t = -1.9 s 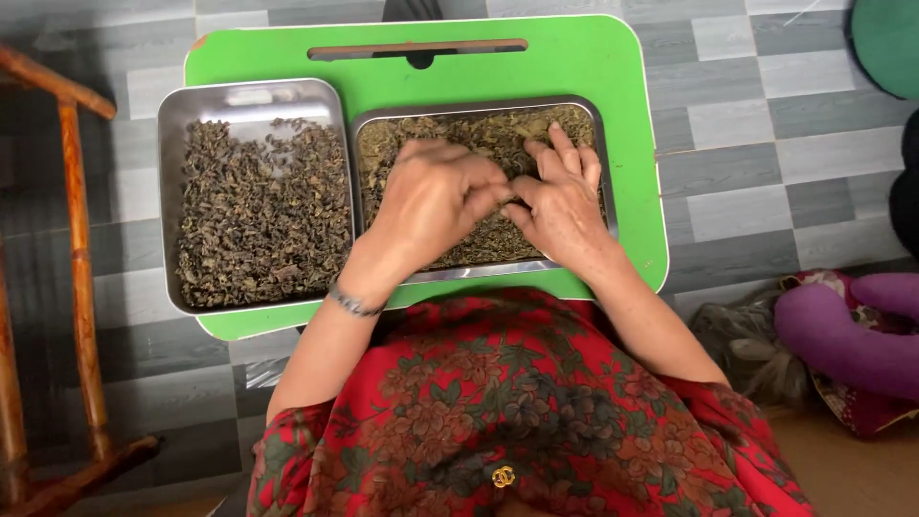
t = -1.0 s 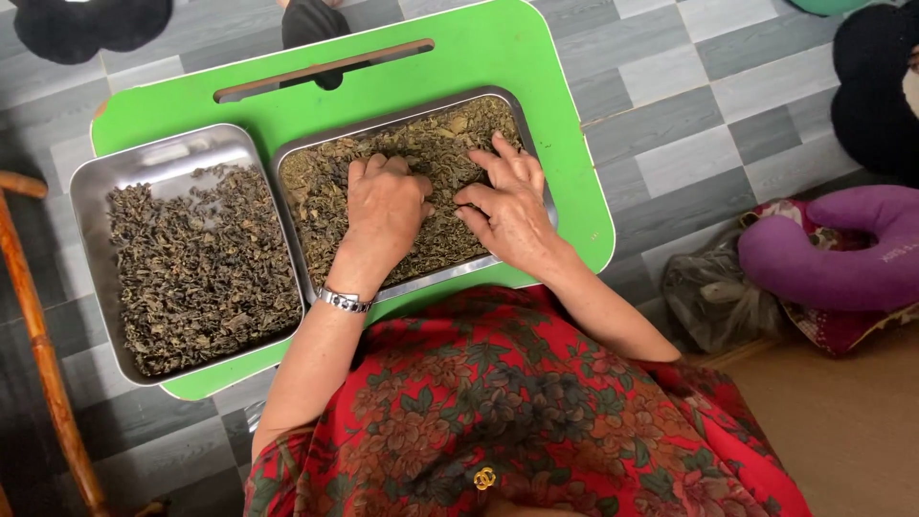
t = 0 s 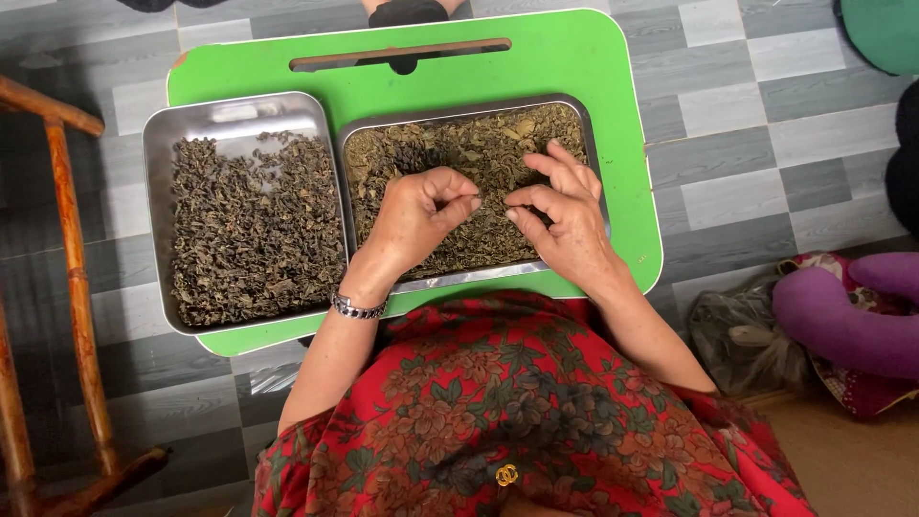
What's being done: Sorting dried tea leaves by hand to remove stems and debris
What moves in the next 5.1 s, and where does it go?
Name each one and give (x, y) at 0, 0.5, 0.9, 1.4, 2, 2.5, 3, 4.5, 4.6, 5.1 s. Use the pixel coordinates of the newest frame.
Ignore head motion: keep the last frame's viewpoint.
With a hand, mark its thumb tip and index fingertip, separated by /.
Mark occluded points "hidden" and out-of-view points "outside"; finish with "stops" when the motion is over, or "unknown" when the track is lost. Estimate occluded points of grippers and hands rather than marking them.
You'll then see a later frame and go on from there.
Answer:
left hand: (466, 201)/(477, 202) (468, 217)/(481, 211) (467, 219)/(481, 206) (458, 224)/(463, 219) (447, 226)/(441, 232) (302, 191)/(315, 187) (410, 184)/(433, 183) (453, 192)/(459, 192) (433, 187)/(437, 188) (254, 210)/(247, 207)
right hand: (509, 211)/(508, 205) (487, 200)/(488, 205) (496, 191)/(496, 201) (418, 149)/(423, 160) (291, 209)/(297, 220) (492, 199)/(495, 203) (497, 219)/(503, 217) (504, 197)/(503, 193) (504, 188)/(503, 189) (479, 185)/(476, 171)

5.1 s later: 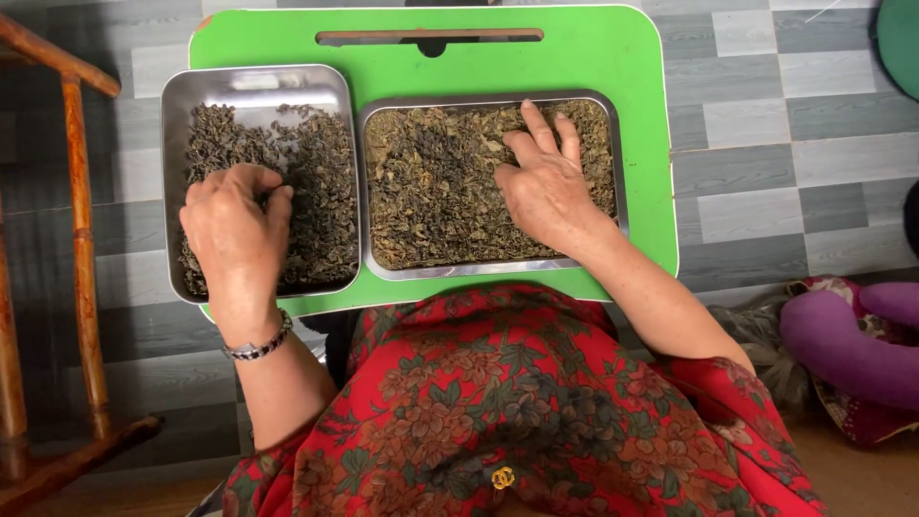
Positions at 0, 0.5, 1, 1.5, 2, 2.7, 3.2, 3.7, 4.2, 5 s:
thin dried tea leaf piece: hidden hidden hidden hidden (547, 181) (564, 189) (563, 192) (571, 190) (564, 195) hidden
left hand: (283, 190)/(277, 186) (405, 185)/(402, 182) (453, 205)/(458, 201) (461, 213)/(464, 205) (475, 208)/(484, 201) (487, 204)/(492, 204) (485, 216)/(496, 206) (493, 199)/(502, 202) (506, 203)/(521, 186) (501, 217)/(508, 216)
right hand: (509, 182)/(507, 169) (516, 195)/(516, 194) (501, 232)/(488, 220) (506, 207)/(510, 208) (551, 187)/(544, 177) (574, 179)/(566, 163) (571, 183)/(572, 162) (579, 184)/(580, 166) (572, 192)/(573, 175) (461, 175)/(452, 156)

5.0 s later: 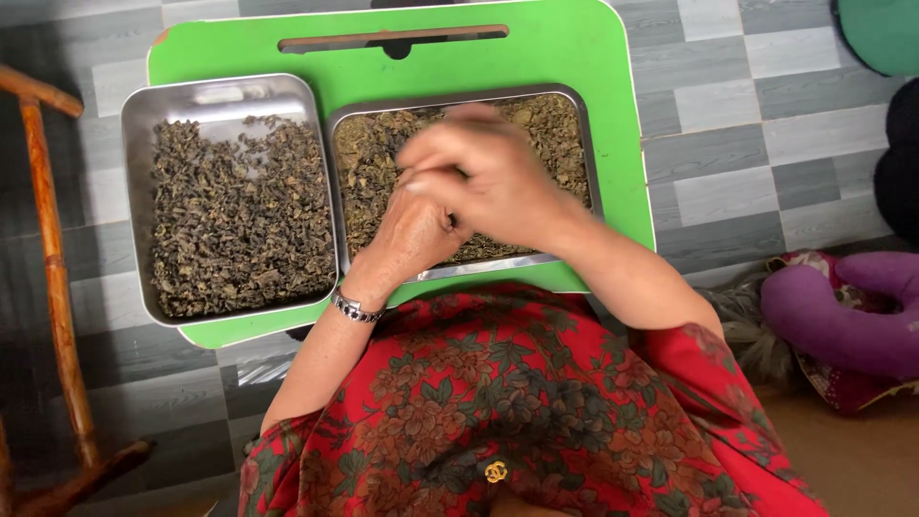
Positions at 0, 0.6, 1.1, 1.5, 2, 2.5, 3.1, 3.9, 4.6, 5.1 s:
left hand: (466, 213)/(473, 212) (450, 205)/(459, 201) (284, 195)/(283, 194) (254, 212)/(246, 194) (465, 196)/(464, 183) (477, 207)/(479, 188) (479, 202)/(481, 196) (496, 199)/(499, 184) (490, 207)/(501, 179) (499, 201)/(505, 181)
right hand: (415, 174)/(403, 156) (297, 210)/(305, 207) (499, 195)/(499, 190) (518, 203)/(516, 194) (508, 209)/(515, 196) (504, 208)/(512, 194) (504, 207)/(510, 201) (499, 203)/(516, 179) (499, 201)/(510, 194) (497, 193)/(505, 194)

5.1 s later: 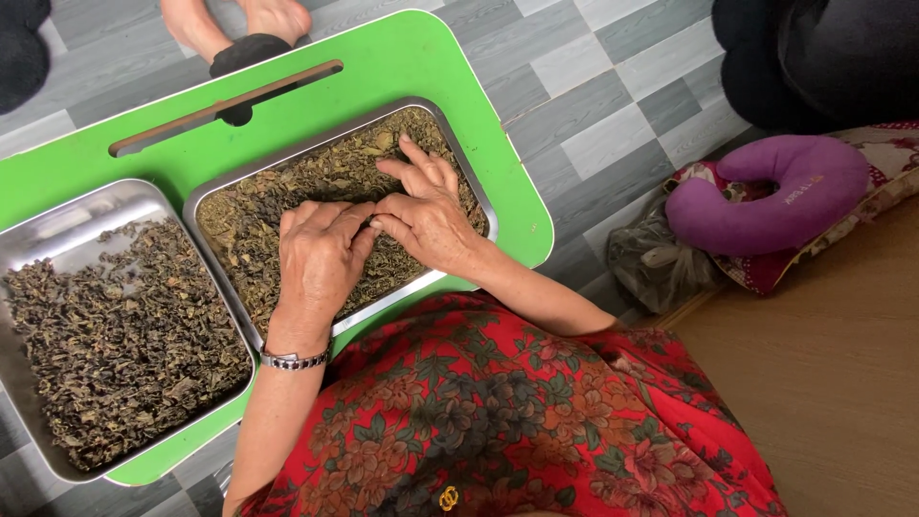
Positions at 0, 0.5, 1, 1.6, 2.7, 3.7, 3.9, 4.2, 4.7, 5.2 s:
left hand: (377, 227)/(374, 207) (377, 228)/(373, 214) (373, 223)/(369, 220) (362, 224)/(358, 221) (355, 224)/(355, 222) (351, 230)/(354, 236) (350, 231)/(355, 235) (352, 225)/(358, 221) (352, 221)/(363, 211) (350, 218)/(366, 211)
right hand: (372, 220)/(383, 218) (373, 219)/(385, 218) (372, 220)/(386, 220) (384, 238)/(393, 220) (381, 248)/(386, 229) (375, 224)/(380, 219) (377, 222)/(379, 219) (378, 219)/(378, 216) (381, 216)/(377, 216) (384, 215)/(380, 218)

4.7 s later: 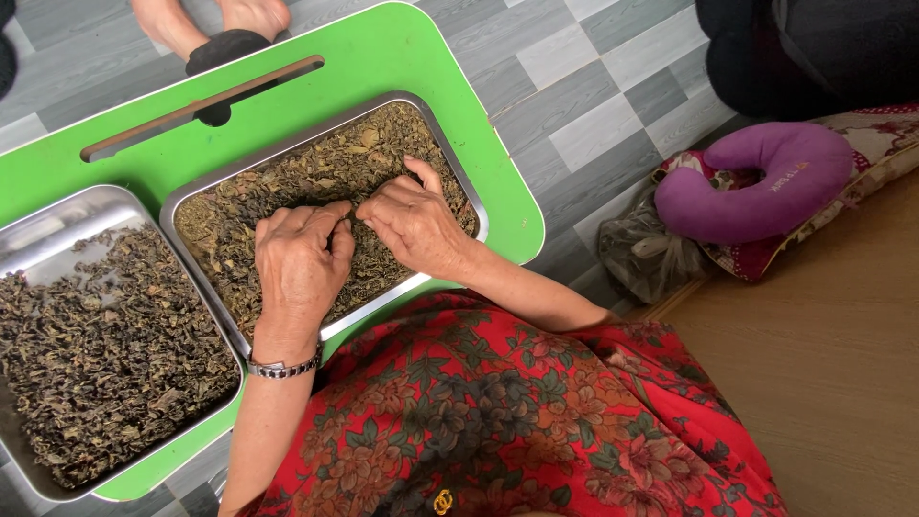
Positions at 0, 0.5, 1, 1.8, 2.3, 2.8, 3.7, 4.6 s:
left hand: (336, 221)/(347, 211) (334, 219)/(350, 211) (341, 217)/(346, 204) (349, 216)/(348, 208) (349, 222)/(351, 211) (349, 227)/(357, 213) (335, 215)/(336, 213) (327, 219)/(327, 223)
right hand: (366, 216)/(362, 216) (369, 215)/(364, 218) (369, 212)/(361, 214) (368, 214)/(361, 214) (370, 212)/(359, 205) (372, 210)/(361, 195) (358, 221)/(359, 207) (452, 139)/(467, 166)

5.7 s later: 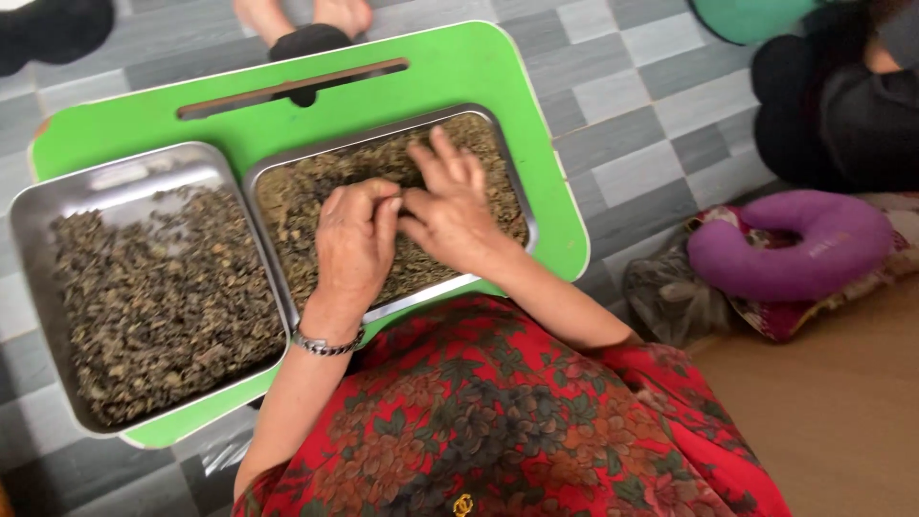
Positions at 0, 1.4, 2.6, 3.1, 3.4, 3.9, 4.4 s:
left hand: (400, 195)/(397, 189) (407, 231)/(411, 212) (389, 211)/(394, 204) (394, 209)/(402, 203) (398, 216)/(404, 212) (389, 225)/(397, 216) (426, 236)/(422, 223)
right hand: (403, 220)/(406, 197) (444, 204)/(437, 201) (430, 228)/(426, 221) (440, 193)/(432, 190) (442, 195)/(435, 186) (436, 214)/(434, 213) (434, 219)/(435, 214)

